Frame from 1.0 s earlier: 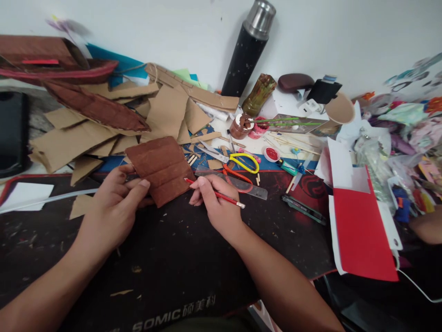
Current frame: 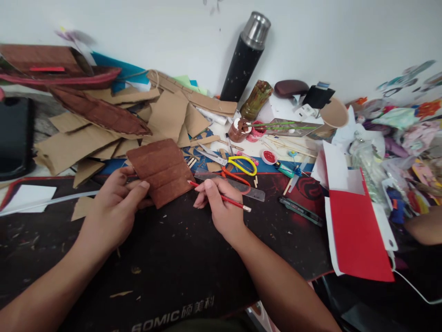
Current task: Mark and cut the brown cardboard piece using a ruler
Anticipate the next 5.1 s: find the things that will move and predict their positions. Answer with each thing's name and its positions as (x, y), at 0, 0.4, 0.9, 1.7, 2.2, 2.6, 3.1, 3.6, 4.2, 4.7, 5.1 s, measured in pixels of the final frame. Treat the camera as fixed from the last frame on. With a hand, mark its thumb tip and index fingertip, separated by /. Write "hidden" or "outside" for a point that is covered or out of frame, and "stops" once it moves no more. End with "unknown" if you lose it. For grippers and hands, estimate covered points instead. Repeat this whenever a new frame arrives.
brown painted cardboard square: (162, 172) (164, 174) (167, 176) (167, 177) (170, 180) stops
red pencil: (220, 196) (246, 202) (235, 191) (238, 205) (228, 213) stops
clear plastic ruler: (232, 185) (215, 180) (215, 178) (213, 189) (201, 204) stops
left hand: (153, 180)/(144, 172) (153, 181)/(146, 171) (151, 181)/(147, 172) (150, 180)/(150, 173) stops
right hand: (207, 180)/(195, 191) (223, 186)/(216, 183) (226, 188)/(221, 179) (223, 198)/(220, 192) (216, 209)/(209, 202) (219, 209)/(214, 200) (222, 210)/(216, 202) stops

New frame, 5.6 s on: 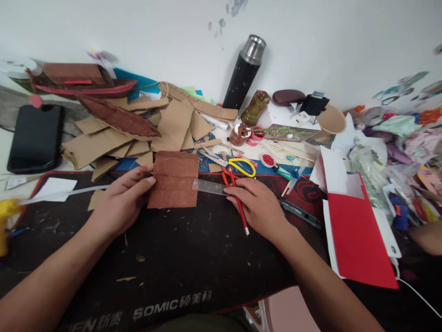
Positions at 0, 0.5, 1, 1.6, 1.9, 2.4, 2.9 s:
red pencil: (239, 203) (244, 193) (242, 206) (221, 198) (213, 206) (203, 208) (203, 209)
clear plastic ruler: (213, 188) (222, 180) (239, 183) stops
right hand: (228, 197)/(223, 191) (235, 188)/(232, 181) (217, 189)/(214, 196) (205, 185)/(195, 195) (192, 192)/(185, 200) (183, 196)/(178, 204) (182, 196)/(176, 205)

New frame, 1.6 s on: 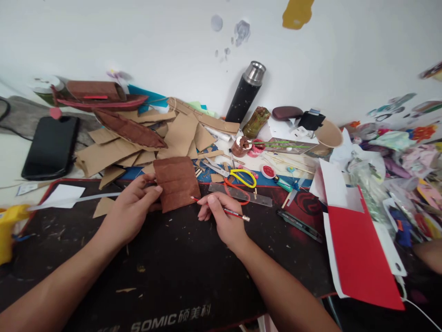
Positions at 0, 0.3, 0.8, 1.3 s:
red pencil: (223, 208) (215, 216) (205, 218) (205, 219)
right hand: (209, 195)/(197, 205) (195, 202)/(188, 210) (187, 205)/(180, 214) (185, 205)/(179, 214)

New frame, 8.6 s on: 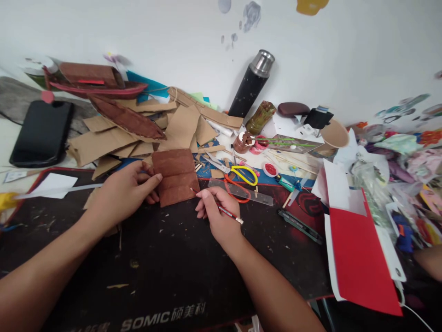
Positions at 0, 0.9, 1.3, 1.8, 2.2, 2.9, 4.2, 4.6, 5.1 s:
red pencil: (219, 207) (216, 206) (215, 208) (217, 208) (220, 211) (218, 211) (223, 212) (237, 204) (247, 204)
clear plastic ruler: (242, 193) (242, 193) (242, 193) (242, 193) (242, 193) (242, 193) (242, 193) (242, 193) (220, 186)
right hand: (202, 190)/(196, 197) (198, 190)/(194, 199) (197, 191)/(193, 199) (200, 190)/(195, 198) (202, 193)/(195, 202) (200, 195)/(194, 203) (205, 194)/(198, 202) (224, 184)/(215, 191) (231, 193)/(225, 190)

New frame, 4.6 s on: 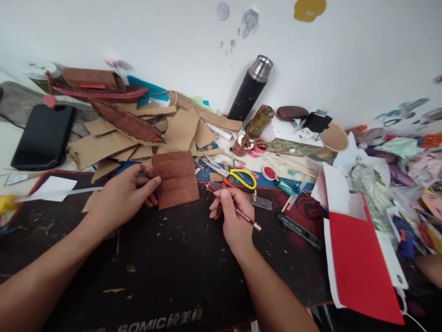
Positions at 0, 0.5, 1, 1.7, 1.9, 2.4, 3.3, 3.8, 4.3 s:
red pencil: (235, 208) (245, 208) (246, 207) (220, 213) (219, 213) (217, 214) (215, 215) (224, 215) (256, 209)
clear plastic ruler: (245, 196) (218, 190) (219, 189) (241, 196) (241, 196) (241, 196) (241, 196) (241, 196) (224, 191)
right hand: (222, 188)/(213, 195) (229, 197)/(223, 193) (234, 201)/(231, 193) (202, 196)/(196, 206) (201, 196)/(195, 206) (199, 199)/(193, 208) (198, 200)/(194, 210) (206, 199)/(200, 207) (241, 195)/(235, 193)

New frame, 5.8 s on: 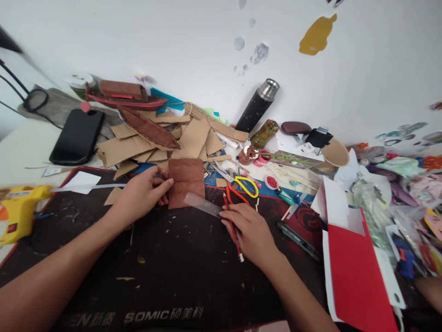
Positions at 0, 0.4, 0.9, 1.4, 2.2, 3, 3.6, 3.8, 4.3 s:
red pencil: (233, 230) (212, 234) (219, 220) (217, 217) (218, 214) stops
clear plastic ruler: (207, 207) (185, 218) (191, 205) (190, 204) stops
right hand: (224, 218)/(218, 214) (204, 226)/(198, 222) (211, 212)/(204, 207) (212, 209)/(203, 204) (215, 206)/(203, 202) stops

